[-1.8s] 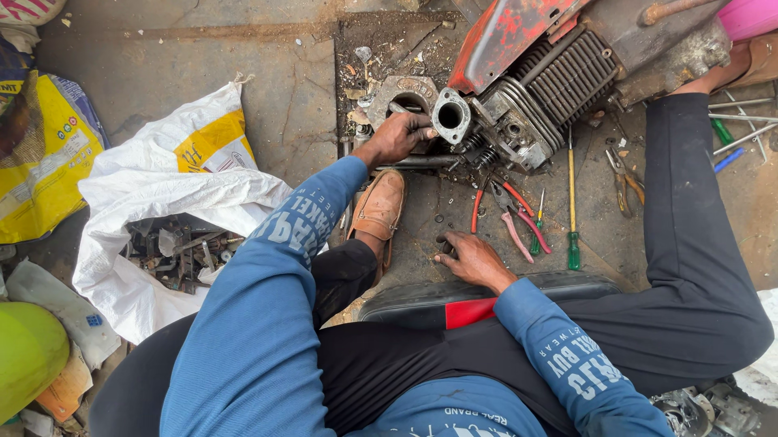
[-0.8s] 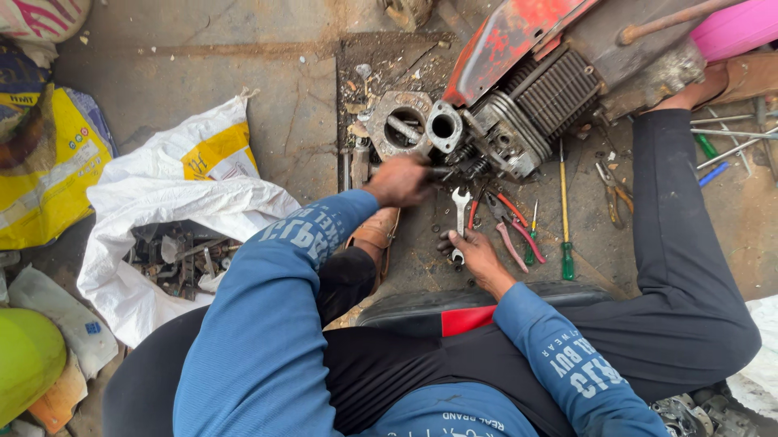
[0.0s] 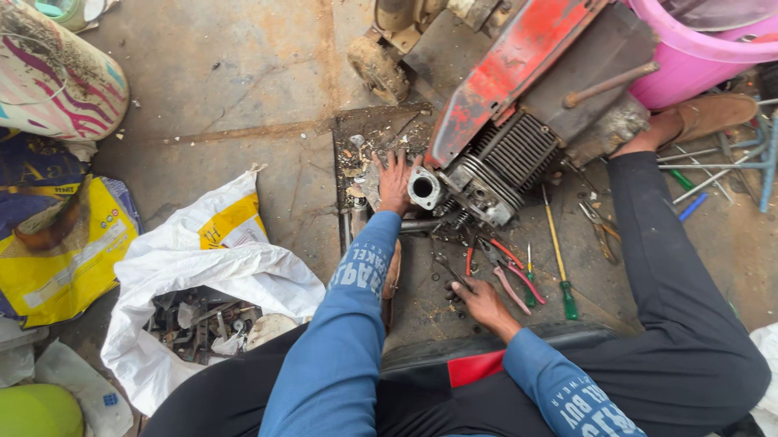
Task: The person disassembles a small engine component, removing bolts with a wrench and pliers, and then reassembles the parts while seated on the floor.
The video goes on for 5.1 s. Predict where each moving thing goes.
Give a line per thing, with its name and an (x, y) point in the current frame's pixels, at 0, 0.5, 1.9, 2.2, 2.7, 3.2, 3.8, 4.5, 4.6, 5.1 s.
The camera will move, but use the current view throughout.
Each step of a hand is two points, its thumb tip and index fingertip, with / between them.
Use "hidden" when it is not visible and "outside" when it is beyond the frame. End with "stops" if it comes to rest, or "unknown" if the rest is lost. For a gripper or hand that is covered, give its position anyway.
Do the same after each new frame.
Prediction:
hexagonal iron weight: (378, 178) (367, 164) (362, 153) stops
left hand: (414, 176)/(418, 153) (396, 140)/(358, 127) (396, 192)/(403, 181) (396, 187)/(411, 171) (421, 209)/(419, 205) (418, 206)/(416, 205) (390, 192)/(396, 180) (389, 178)/(401, 168) (393, 182)/(400, 172) (396, 188)/(399, 179)
right hand: (455, 285)/(452, 290) (452, 289)/(456, 296) (449, 305)/(447, 277) (444, 302)/(442, 274) stops

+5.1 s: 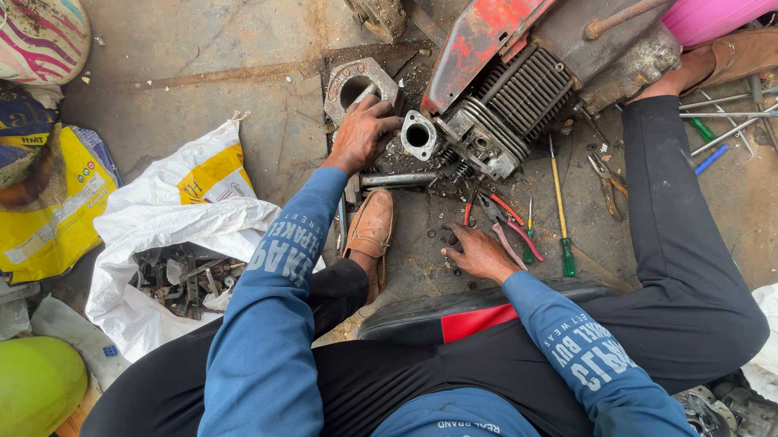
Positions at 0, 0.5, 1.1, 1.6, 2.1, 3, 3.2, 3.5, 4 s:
left hand: (398, 134)/(401, 124) (407, 141)/(409, 137) (422, 159)/(422, 159) (414, 158)/(413, 156) (405, 149)/(400, 148) (393, 132)/(398, 123) (399, 137)/(401, 129) stops

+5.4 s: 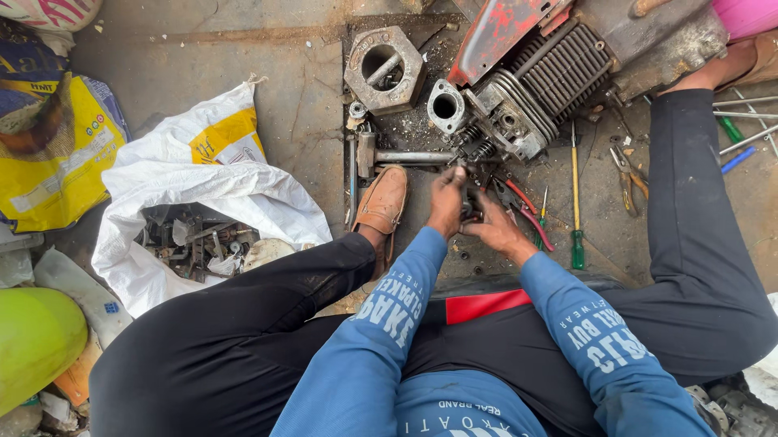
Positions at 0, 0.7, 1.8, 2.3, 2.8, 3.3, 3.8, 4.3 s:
silver open-ended wrench: (464, 194) (467, 200) (474, 198) (484, 197) (477, 161) (480, 133) (473, 127) (476, 123)
left hand: (462, 171)/(471, 168) (449, 130)/(445, 126) (451, 124)/(450, 122) (469, 120)/(467, 119) (476, 116)/(483, 118) (477, 124)/(481, 126) (480, 120)/(489, 120) (479, 115)/(483, 107)
right hand: (461, 223)/(466, 192) (462, 219)/(464, 219) (470, 212)/(473, 212) (480, 209)/(482, 206) (465, 192)/(464, 191) (454, 160)/(452, 149) (452, 158)/(450, 154) (445, 158)/(444, 152)

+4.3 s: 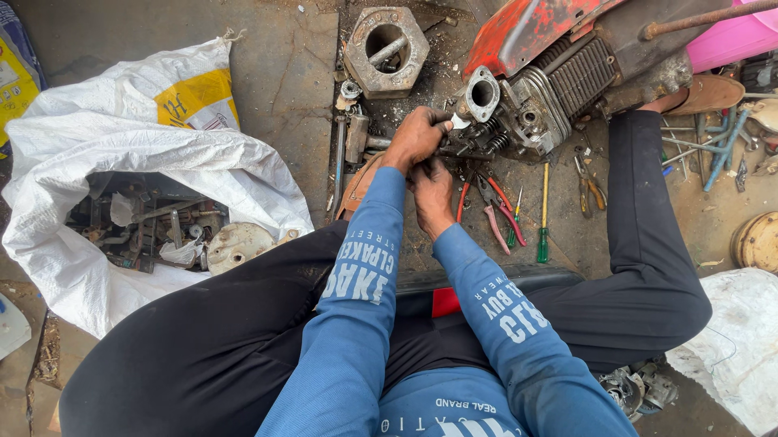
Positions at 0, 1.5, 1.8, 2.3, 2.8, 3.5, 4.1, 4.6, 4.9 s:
silver open-ended wrench: (446, 131) hidden hidden hidden (421, 136) (413, 132) (413, 127) stops
left hand: (451, 124)/(452, 117) (457, 119)/(447, 123) (452, 123)/(444, 120) (446, 117)/(437, 112) (393, 120)/(384, 142) (405, 138)/(402, 128) (413, 133)/(404, 125) (405, 138)/(403, 124) (407, 137)/(403, 129)
right hand: (414, 161)/(411, 154) (437, 165)/(413, 157) (428, 163)/(410, 158) (407, 146)/(407, 139) (397, 141)/(396, 151) (415, 151)/(410, 134) (419, 137)/(408, 126) (424, 130)/(410, 116) (423, 131)/(410, 117)

